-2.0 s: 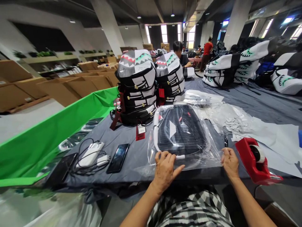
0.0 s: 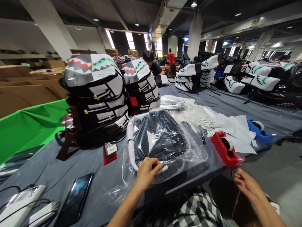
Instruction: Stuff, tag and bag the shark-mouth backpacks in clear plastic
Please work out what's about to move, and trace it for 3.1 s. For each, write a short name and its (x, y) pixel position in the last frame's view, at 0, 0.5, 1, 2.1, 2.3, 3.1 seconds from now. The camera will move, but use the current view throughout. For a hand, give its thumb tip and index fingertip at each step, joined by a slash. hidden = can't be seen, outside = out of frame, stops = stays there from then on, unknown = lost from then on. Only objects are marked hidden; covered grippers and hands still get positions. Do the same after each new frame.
strip of clear tape: hidden (179, 160) (173, 154) hidden hidden hidden
strip of clear tape: hidden hidden hidden hidden (237, 155) (184, 176)
left hand: (163, 164)/(160, 170) (162, 165)/(160, 170) (162, 165)/(160, 170) (146, 168)/(144, 173) stops

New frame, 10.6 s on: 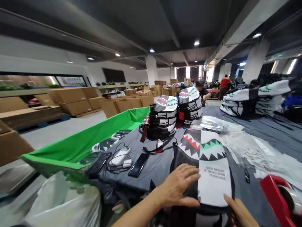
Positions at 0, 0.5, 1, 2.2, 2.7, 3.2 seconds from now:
shark-mouth backpack: (204, 169) (205, 173) (202, 176) hidden hidden hidden
small white desiccant packet: hidden hidden hidden hidden (252, 158) (264, 159)
left hand: (196, 198)/(198, 174) (209, 225)/(204, 192) outside/(216, 197) unknown

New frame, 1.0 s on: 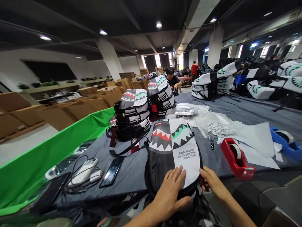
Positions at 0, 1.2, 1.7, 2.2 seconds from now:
right hand: (198, 166)/(199, 171) (224, 132)/(221, 133) (214, 129)/(215, 130) (218, 125)/(220, 130)

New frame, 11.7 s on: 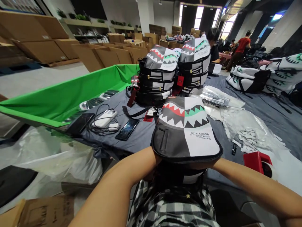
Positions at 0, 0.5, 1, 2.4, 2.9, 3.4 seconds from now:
shark-mouth backpack: hidden hidden (186, 140) (183, 119) (188, 125) (193, 131)

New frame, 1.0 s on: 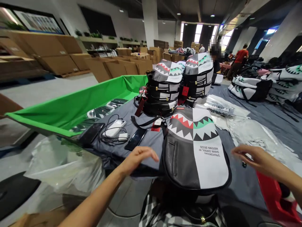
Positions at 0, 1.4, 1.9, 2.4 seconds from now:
shark-mouth backpack: (196, 151) (193, 129) (197, 135) (202, 142)
left hand: (155, 154)/(158, 159) (170, 162)/(169, 162) unknown
right hand: (229, 157)/(224, 156) (161, 136)/(163, 137) unknown

